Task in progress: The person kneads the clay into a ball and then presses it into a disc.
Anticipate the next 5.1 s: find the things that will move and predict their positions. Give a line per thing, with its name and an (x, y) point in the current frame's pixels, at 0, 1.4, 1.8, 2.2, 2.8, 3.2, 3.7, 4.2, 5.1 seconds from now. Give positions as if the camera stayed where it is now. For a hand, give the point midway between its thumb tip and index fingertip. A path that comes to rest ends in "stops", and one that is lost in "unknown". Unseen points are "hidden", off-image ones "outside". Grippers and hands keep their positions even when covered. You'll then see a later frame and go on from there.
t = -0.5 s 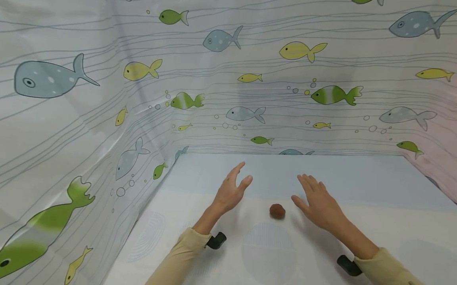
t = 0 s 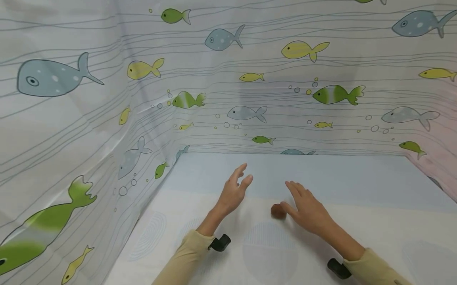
lump of brown clay: (278, 211) (276, 211) (277, 205) (278, 195) (276, 187) (270, 188) (267, 192) (270, 191) (277, 188)
left hand: (245, 170) (243, 172) (245, 171) (249, 169) (253, 170) (259, 173) (263, 173) (264, 172) (270, 174)
right hand: (281, 194) (271, 209) (272, 204) (274, 194) (272, 185) (265, 186) (260, 192) (261, 185) (279, 178)

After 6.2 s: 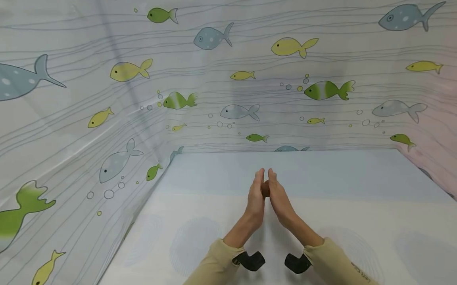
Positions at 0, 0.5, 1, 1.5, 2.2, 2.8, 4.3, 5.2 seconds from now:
lump of brown clay: (266, 188) (255, 192) (260, 191) (267, 191) (266, 195) (259, 200) (271, 195) (257, 194)
left hand: (257, 170) (241, 167) (248, 169) (259, 172) (256, 169) (241, 169) (261, 170) (241, 161)
right hand: (264, 184) (257, 181) (266, 173) (267, 173) (263, 179) (257, 191) (280, 171) (260, 183)

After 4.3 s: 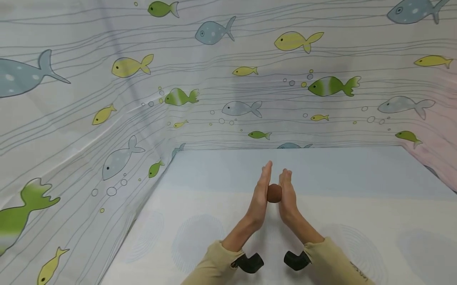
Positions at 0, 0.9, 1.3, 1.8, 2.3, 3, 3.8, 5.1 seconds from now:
lump of brown clay: (274, 193) (260, 193) (268, 194) (274, 196) (278, 194) (266, 196) (276, 194) (263, 194)
left hand: (265, 168) (243, 159) (257, 169) (265, 174) (267, 170) (253, 162) (265, 171) (245, 158)
right hand: (283, 170) (264, 181) (276, 170) (279, 168) (282, 168) (272, 176) (286, 165) (271, 178)

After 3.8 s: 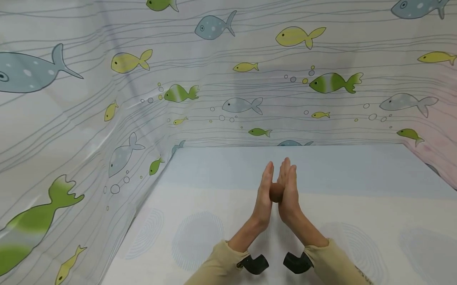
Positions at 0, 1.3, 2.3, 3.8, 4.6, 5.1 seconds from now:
lump of brown clay: (276, 192) (263, 192) (277, 191) (267, 193) (275, 194) (262, 193)
left hand: (265, 169) (245, 156) unknown
right hand: (287, 162) (272, 176) (289, 163) (277, 163) (282, 167) (268, 171)

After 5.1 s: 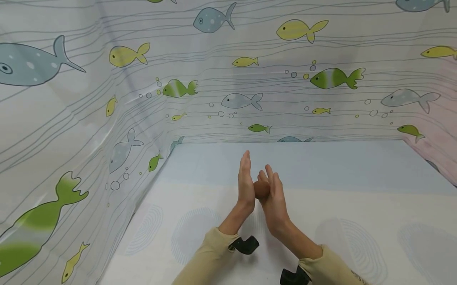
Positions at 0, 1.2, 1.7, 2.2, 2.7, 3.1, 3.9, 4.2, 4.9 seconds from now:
lump of brown clay: (261, 190) (278, 190) (274, 192) (264, 192) (265, 193) (276, 193) (267, 193) (260, 191) (272, 191)
left hand: (244, 155) (267, 169) (262, 163) (248, 158) (252, 163) (265, 169) (254, 159) (242, 154) (258, 165)
right hand: (268, 169) (288, 161) (279, 166) (270, 172) (273, 170) (285, 163) (268, 172) (265, 176) (278, 163)

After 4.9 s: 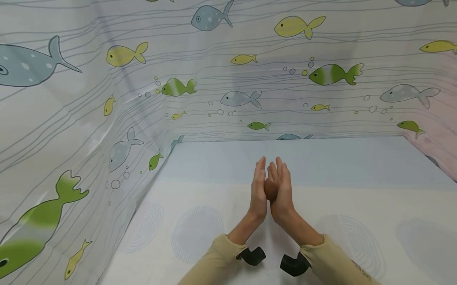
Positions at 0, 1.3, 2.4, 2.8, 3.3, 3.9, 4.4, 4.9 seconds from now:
lump of brown clay: (271, 189) (263, 189) (270, 195) (279, 192) (279, 189) (265, 190) (259, 188) (269, 190)
left hand: (257, 163) (245, 154) (257, 169) (267, 173) (266, 166) (247, 156) (238, 151) (255, 162)
right hand: (277, 161) (269, 172) (276, 165) (289, 160) (289, 163) (270, 170) (266, 173) (276, 163)

